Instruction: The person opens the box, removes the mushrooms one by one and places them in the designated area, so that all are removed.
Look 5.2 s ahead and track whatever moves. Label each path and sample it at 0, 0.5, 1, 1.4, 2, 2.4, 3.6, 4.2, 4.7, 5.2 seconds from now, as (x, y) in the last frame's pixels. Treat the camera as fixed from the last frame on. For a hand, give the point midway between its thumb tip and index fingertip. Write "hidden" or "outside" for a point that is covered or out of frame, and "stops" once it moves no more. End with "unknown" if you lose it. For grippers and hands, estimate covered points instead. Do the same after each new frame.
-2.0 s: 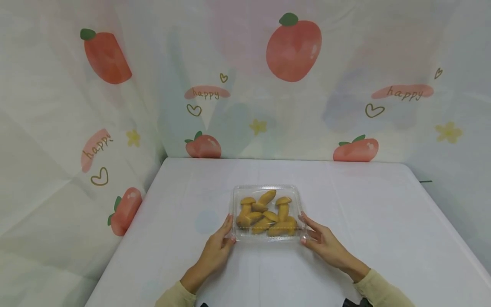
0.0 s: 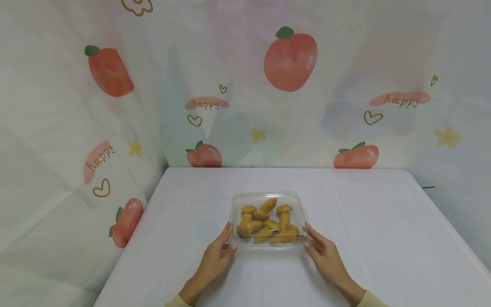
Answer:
clear plastic clamshell box: (268, 221) (268, 223) (268, 224) (269, 224) (270, 214) (269, 210) (267, 208) (268, 212) stops
left hand: (243, 235) (242, 236) (239, 224) (237, 215) (238, 195) (239, 180) (241, 176) (242, 179) (243, 181) (240, 182)
right hand: (312, 232) (313, 235) (316, 225) (320, 214) (318, 190) (311, 178) (303, 178) unknown

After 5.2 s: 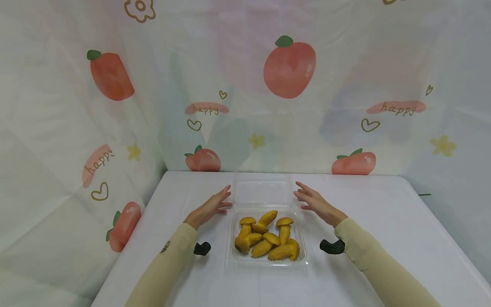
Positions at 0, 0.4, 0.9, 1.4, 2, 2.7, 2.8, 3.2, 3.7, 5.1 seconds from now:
yellow mushroom: (265, 245) (265, 245) (265, 245) (265, 245) (265, 245) (265, 245) (265, 245) (265, 245) (265, 245) (282, 220)
left hand: (238, 187) (234, 194) (238, 214) (242, 230) (241, 236) stops
right hand: (303, 187) (306, 188) (303, 196) (298, 206) (288, 214) (280, 227) (278, 229) (274, 238) (273, 239) (286, 214)

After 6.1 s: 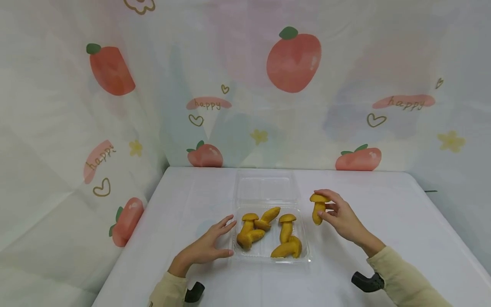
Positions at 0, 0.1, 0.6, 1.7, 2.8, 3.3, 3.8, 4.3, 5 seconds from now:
yellow mushroom: (318, 208) (322, 207) (329, 217) (319, 220) hidden (321, 220) stops
right hand: (322, 202) (326, 202) (333, 210) (325, 213) (308, 204) (298, 220) (294, 224) stops

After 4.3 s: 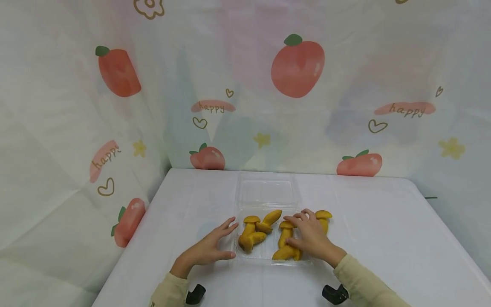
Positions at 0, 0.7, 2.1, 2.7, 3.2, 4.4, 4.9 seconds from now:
yellow mushroom: (286, 233) (284, 235) (293, 218) (305, 217) (321, 217) (344, 220) (344, 226)
right hand: (293, 228) (294, 229) (301, 209) (308, 210) (323, 209) (345, 213) (348, 219)

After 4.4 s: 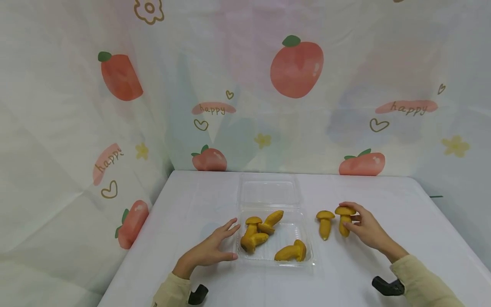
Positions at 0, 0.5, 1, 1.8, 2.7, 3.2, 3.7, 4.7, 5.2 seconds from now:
right hand: (348, 213) (350, 219) (350, 221) (349, 221) (348, 212) (338, 213) (326, 218) (306, 233) (303, 240)

